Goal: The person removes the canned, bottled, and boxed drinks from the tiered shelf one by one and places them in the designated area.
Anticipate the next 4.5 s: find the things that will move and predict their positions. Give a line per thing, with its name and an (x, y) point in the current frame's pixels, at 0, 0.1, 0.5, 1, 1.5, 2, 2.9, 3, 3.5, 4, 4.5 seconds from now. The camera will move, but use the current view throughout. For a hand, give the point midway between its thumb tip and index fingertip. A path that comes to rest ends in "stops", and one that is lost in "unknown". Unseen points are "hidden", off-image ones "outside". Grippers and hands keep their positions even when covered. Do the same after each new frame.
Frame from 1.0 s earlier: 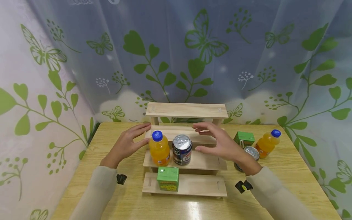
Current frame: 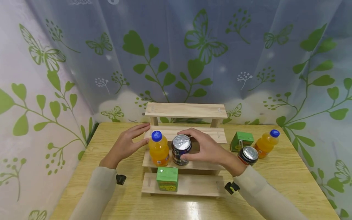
dark blue Pepsi can: (181, 150) (181, 150) (183, 150) (193, 147) (210, 142) (230, 139) (272, 139) (275, 141) (282, 148) (279, 154) (273, 159)
right hand: (179, 144) (179, 144) (181, 144) (192, 140) (209, 135) (231, 131) (271, 132) (274, 133) (282, 139) (278, 145) (272, 151)

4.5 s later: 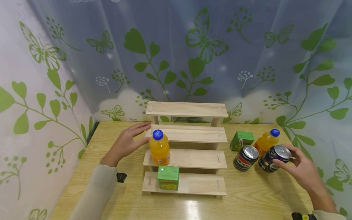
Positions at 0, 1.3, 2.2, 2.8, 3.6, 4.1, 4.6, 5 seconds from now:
right hand: (272, 150) (266, 154) (271, 148) (268, 141) (249, 131) (238, 128) (229, 125) (222, 125)

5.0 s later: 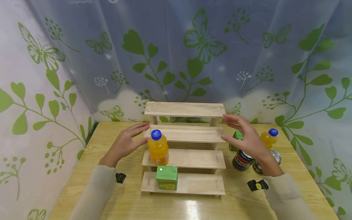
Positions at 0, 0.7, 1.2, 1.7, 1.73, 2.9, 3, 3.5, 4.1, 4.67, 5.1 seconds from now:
orange drink bottle with blue cap: (158, 148) (158, 148) (158, 148) (158, 148) (158, 148) (158, 148) (158, 147) (158, 147) (159, 147) (172, 139) (185, 134)
right hand: (221, 125) (207, 127) (197, 128) (185, 129) (184, 130) (159, 139) (158, 140) (156, 142) (158, 141) (170, 133) (184, 128)

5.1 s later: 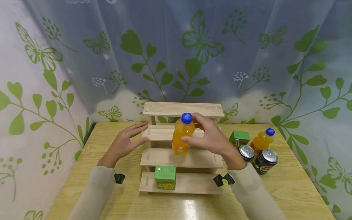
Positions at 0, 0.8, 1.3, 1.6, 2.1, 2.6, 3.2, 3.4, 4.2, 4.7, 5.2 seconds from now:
orange drink bottle with blue cap: (183, 134) (214, 130) (234, 134) (243, 141) (248, 152) (249, 162) (252, 172) (251, 173) (249, 174) stops
right hand: (182, 128) (213, 123) (233, 127) (241, 133) (246, 143) (248, 152) (249, 161) (249, 163) (247, 164) stops

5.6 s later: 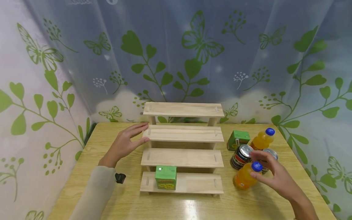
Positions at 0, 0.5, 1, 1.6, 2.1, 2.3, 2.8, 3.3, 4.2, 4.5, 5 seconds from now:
green drink carton: (166, 177) (166, 177) (166, 177) (166, 177) (166, 177) (166, 177) (165, 177) (167, 176) (211, 147) (228, 143) (256, 143)
right hand: (247, 159) (238, 147) (218, 145) (187, 153) (171, 164) (168, 168) (164, 171) (166, 168) (211, 140) (228, 135) (256, 135)

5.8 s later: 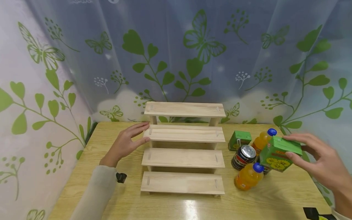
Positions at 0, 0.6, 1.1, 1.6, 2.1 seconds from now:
green drink carton: (279, 154) (287, 163) (280, 174) (276, 179) (275, 181)
right hand: (279, 144) (285, 153) (278, 164) (273, 170) (272, 172)

